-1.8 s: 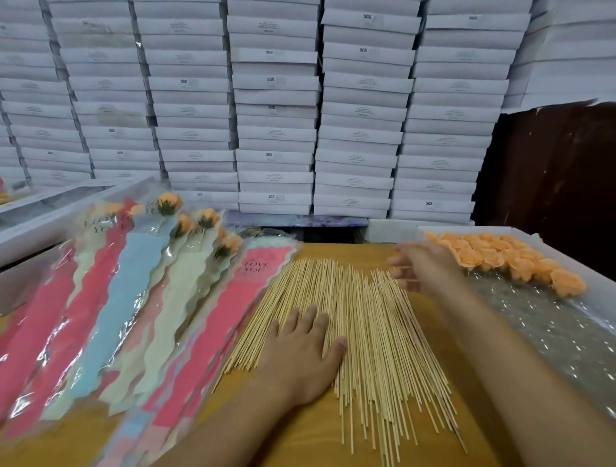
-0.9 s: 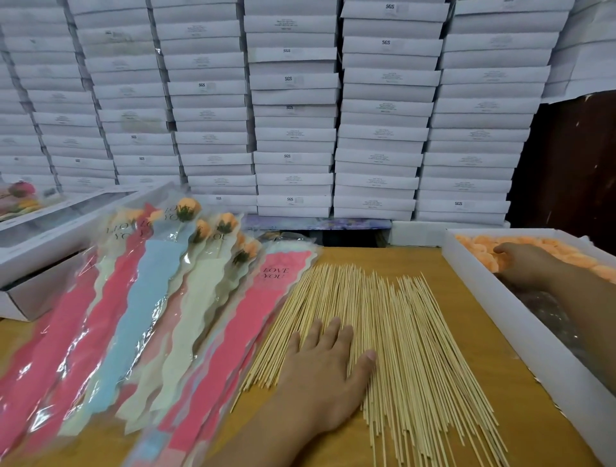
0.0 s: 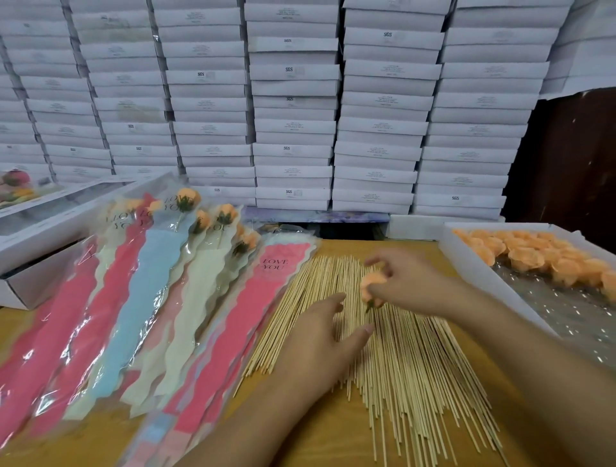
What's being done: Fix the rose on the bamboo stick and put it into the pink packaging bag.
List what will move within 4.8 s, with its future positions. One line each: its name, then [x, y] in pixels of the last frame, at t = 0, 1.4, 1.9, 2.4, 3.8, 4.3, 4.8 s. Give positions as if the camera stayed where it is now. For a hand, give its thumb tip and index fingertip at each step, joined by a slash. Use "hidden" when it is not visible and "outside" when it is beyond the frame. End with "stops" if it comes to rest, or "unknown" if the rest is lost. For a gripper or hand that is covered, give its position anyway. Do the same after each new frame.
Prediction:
orange rose head: [373, 288] [312, 295] [288, 275] [279, 273] [288, 278] stops
thin bamboo stick: hidden [413, 328] [411, 293] [388, 322] [387, 328] [378, 327] [377, 328]
left hand: [372, 324]/[350, 287] [330, 314]/[323, 304] [300, 278]/[311, 287] [293, 275]/[303, 279] [305, 280]/[311, 283] stops
right hand: [363, 286]/[357, 259] [404, 297]/[401, 310] [403, 288]/[393, 288] [379, 318]/[384, 342] [366, 322]/[373, 332] [370, 317]/[369, 338] [366, 322]/[370, 344]

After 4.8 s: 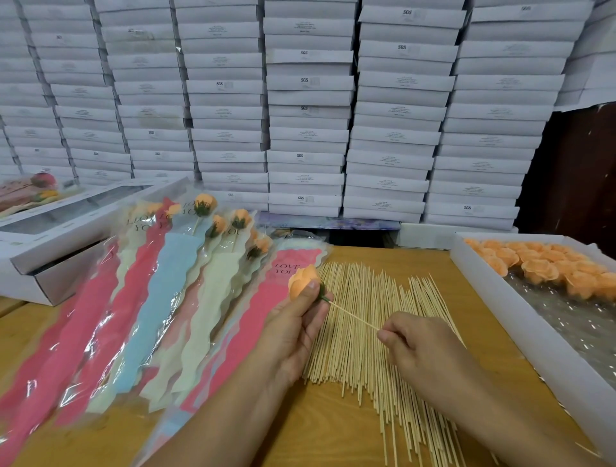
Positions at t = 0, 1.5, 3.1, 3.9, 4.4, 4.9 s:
orange rose head: [305, 283] [405, 212] [355, 269] [326, 243] [362, 231] [369, 229]
thin bamboo stick: [389, 335] [412, 318] [390, 364] [378, 358] [395, 348] [393, 343]
pink LOVE YOU packaging bag: [244, 332] [246, 332] [390, 387] [354, 404] [351, 414] [359, 423]
left hand: [320, 287]/[325, 289] [248, 347]/[231, 360] [459, 431]/[423, 447] [324, 287]/[332, 301] [340, 318]/[346, 319] [350, 324]/[357, 330]
right hand: [377, 329]/[382, 350] [409, 319]/[397, 315] [376, 359]/[372, 361] [373, 369]/[366, 368] [385, 348]/[375, 344] [382, 339]/[377, 340]

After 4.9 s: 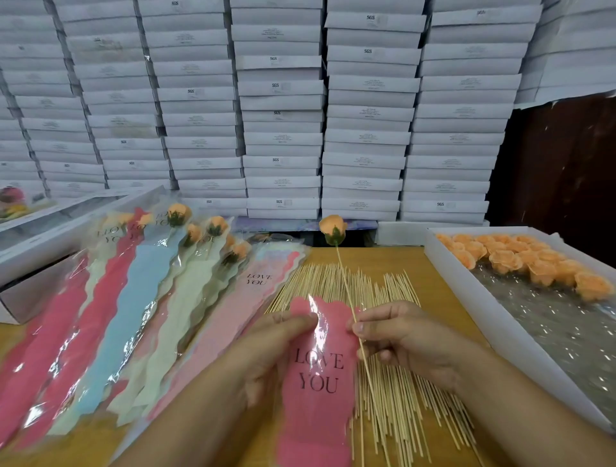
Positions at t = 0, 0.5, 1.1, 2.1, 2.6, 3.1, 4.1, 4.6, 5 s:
orange rose head: [333, 229] [352, 219] [427, 132] [377, 147] [361, 173] [356, 189] [338, 256] [331, 271] [335, 297]
thin bamboo stick: [360, 339] [370, 330] [403, 233] [357, 269] [346, 294] [341, 318] [331, 381] [323, 395] [329, 414]
pink LOVE YOU packaging bag: [316, 419] [306, 423] [300, 433] [326, 432] stops
left hand: [319, 324]/[327, 329] [327, 339]/[321, 332] [342, 356]/[331, 335] [334, 345]/[330, 345] [341, 363]/[330, 355] [346, 359]/[330, 356] [340, 353]/[328, 340] [336, 350]/[330, 343] [337, 351]/[335, 344]
right hand: [349, 336]/[345, 338] [359, 320]/[351, 317] [397, 221]/[396, 223] [354, 245]/[353, 246] [340, 269]/[338, 271] [343, 257]/[338, 262] [327, 282]/[321, 294] [324, 280]/[329, 298] [337, 277]/[330, 274]

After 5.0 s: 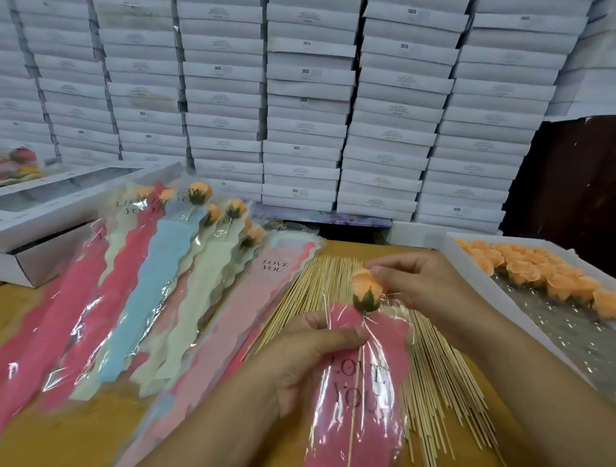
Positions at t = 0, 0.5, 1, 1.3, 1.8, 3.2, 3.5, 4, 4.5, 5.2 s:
orange rose head: [366, 290] [358, 306] [349, 324] [350, 344] [342, 362] [373, 300] [317, 266] [406, 217] [382, 214] [401, 212]
thin bamboo stick: [355, 404] [349, 409] [341, 422] [335, 429] [319, 441] [364, 384] [347, 355] [393, 305] [372, 302] [376, 297]
pink LOVE YOU packaging bag: [356, 424] [351, 428] [344, 431] [339, 429] [325, 432] [363, 393] [352, 369] [390, 328] [367, 321] [372, 311]
left hand: [369, 344]/[364, 336] [364, 329]/[363, 320] [358, 326]/[353, 315] [370, 327]/[349, 309] [356, 319]/[360, 319] [374, 372]/[367, 368] [344, 312]/[329, 323] [376, 349]/[373, 347] [378, 355]/[382, 353] [371, 376]/[378, 373]
right hand: [370, 270]/[363, 267] [362, 282]/[350, 285] [366, 273]/[345, 290] [365, 275]/[340, 291] [345, 312]/[332, 301] [391, 301]/[382, 305] [340, 367]/[332, 368] [380, 302]/[363, 311] [366, 322]/[355, 316] [385, 297]/[366, 308]

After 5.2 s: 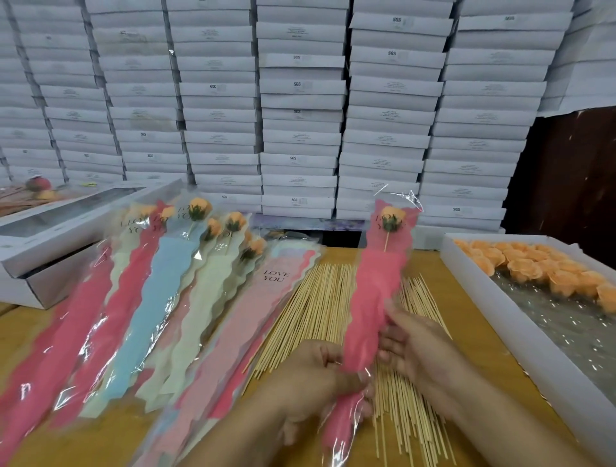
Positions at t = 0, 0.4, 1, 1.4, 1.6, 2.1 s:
orange rose head: [391, 219] [245, 121] [158, 194] stops
thin bamboo stick: [371, 303] [233, 214] [130, 274] stops
pink LOVE YOU packaging bag: [367, 318] [232, 219] [125, 284] stops
left hand: [368, 383]/[375, 380] [237, 278]/[240, 276] [133, 313]/[106, 296] [133, 315]/[121, 294] [132, 310]/[115, 290] [139, 307]/[119, 291]
right hand: [380, 303]/[363, 314] [395, 306]/[369, 317] [382, 314]/[368, 318] stops

